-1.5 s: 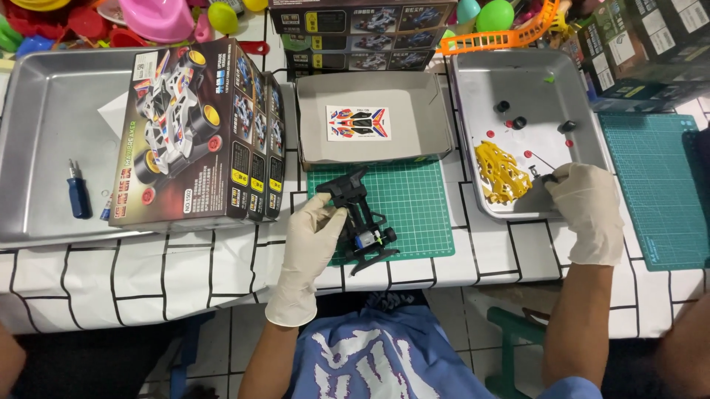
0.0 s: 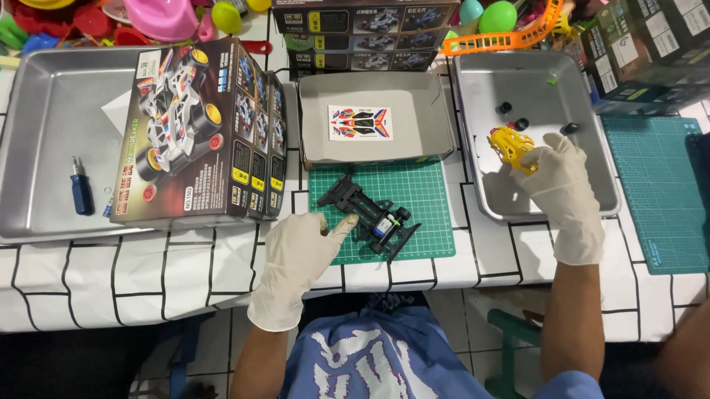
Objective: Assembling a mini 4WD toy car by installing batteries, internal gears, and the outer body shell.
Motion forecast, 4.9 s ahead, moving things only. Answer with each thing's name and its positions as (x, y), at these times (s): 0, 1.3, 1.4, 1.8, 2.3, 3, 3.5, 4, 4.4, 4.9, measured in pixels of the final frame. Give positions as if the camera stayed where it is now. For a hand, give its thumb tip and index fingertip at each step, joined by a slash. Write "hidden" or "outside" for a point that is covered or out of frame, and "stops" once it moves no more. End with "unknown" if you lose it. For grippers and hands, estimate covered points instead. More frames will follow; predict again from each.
yellow car body shell: (514, 149) (491, 146) (501, 146) (447, 168) (367, 182) (354, 209) (349, 233) (355, 254) (359, 254) (366, 265)
left hand: (357, 222)/(323, 244) (378, 236)/(358, 244) (378, 235)/(360, 245) (399, 227)/(395, 218) (368, 193)/(368, 183) (350, 227)/(350, 205) (374, 250)/(371, 237) (385, 269)/(372, 253) stops
right hand: (517, 178)/(525, 161) (496, 177)/(493, 166) (506, 171)/(507, 160) (485, 192)/(494, 194) (408, 210)/(413, 200) (391, 245)/(396, 232) (407, 263)/(414, 250) (409, 264)/(409, 247) (419, 263)/(414, 248) (406, 251)/(407, 238)

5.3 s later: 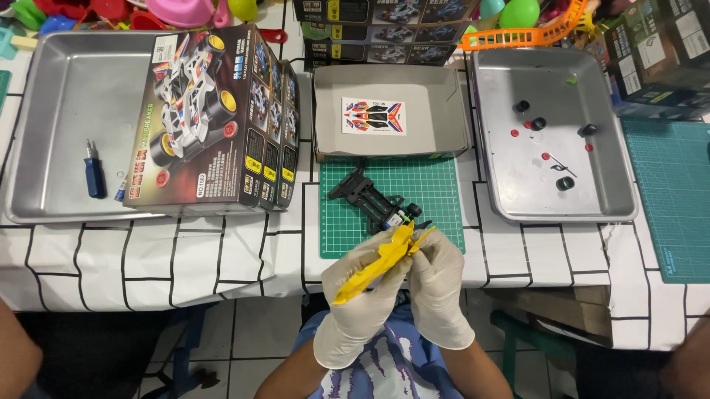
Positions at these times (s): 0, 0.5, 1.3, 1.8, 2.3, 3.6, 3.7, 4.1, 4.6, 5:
yellow car body shell: (377, 264) (372, 283) (369, 303) (448, 250) (525, 171) (531, 164) stops
small black wheel: (520, 106) (520, 106) (520, 106) (520, 106) (520, 106) (526, 105) (530, 100) (509, 87) (413, 127) (413, 127)
left hand: (402, 262)/(384, 249) (410, 281)/(392, 269) (415, 307)/(400, 301) (406, 302)/(378, 215) (366, 246)/(350, 211) (354, 235)/(345, 208) (356, 234)/(347, 206) (358, 232)/(351, 204) (357, 230)/(350, 202) (354, 228)/(350, 203)
right hand: (417, 251)/(413, 247) (409, 267)/(398, 245) (410, 296)/(411, 280) (468, 260)/(468, 247) (553, 183)/(560, 183) (534, 103)/(538, 94) (525, 105)/(526, 94) (503, 90)/(503, 76) (439, 115)/(440, 101) (571, 190)/(579, 180)

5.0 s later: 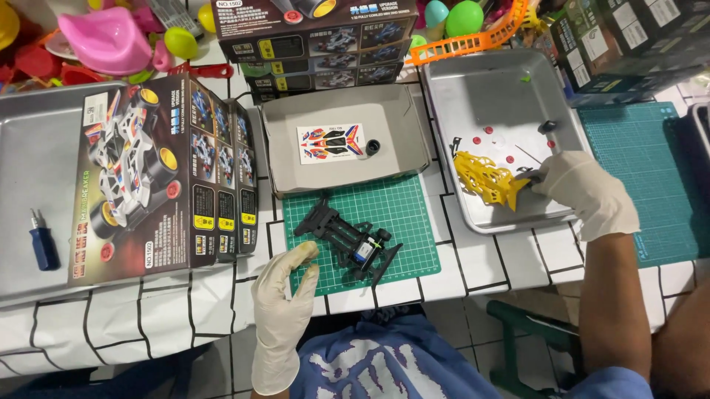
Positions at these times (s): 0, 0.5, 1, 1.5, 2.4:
small black wheel: (547, 126) (542, 118) (514, 99) (362, 129) (354, 133)
small black wheel: (535, 180) hidden hidden hidden (363, 137)
left hand: (319, 268)/(311, 244) (311, 268)/(303, 249) (312, 271)/(303, 251) stops
right hand: (535, 190)/(542, 178) (546, 116)/(551, 119) (519, 102)/(514, 97) (367, 137)/(359, 125) (539, 161)/(537, 160)

